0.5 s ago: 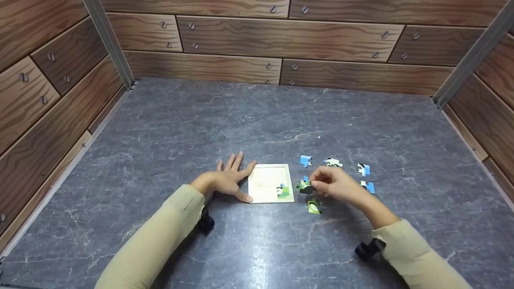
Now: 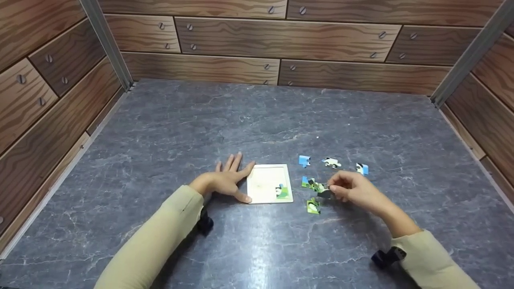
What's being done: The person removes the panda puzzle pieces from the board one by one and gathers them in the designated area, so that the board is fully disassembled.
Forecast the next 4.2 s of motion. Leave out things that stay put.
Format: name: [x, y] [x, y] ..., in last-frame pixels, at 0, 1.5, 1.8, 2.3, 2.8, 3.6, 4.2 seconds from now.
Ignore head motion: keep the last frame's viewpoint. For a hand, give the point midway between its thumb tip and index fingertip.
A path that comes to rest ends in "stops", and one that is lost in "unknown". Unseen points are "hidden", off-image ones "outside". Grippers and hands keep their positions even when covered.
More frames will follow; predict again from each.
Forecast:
black and green puzzle piece: [322, 190] [343, 209] stops
right hand: [333, 192] [350, 199] [339, 194] [321, 192] [304, 193] [290, 192] [288, 190]

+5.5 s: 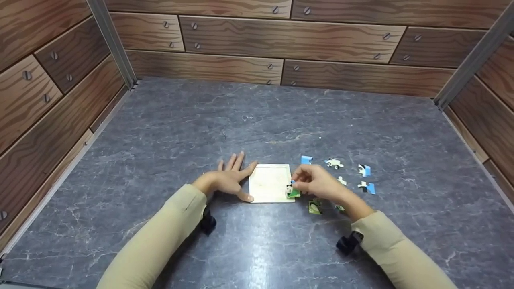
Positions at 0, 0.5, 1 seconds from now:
green corner puzzle piece with panda face: [293, 190] [307, 190] [327, 194]
right hand: [298, 187] [313, 188] [331, 192]

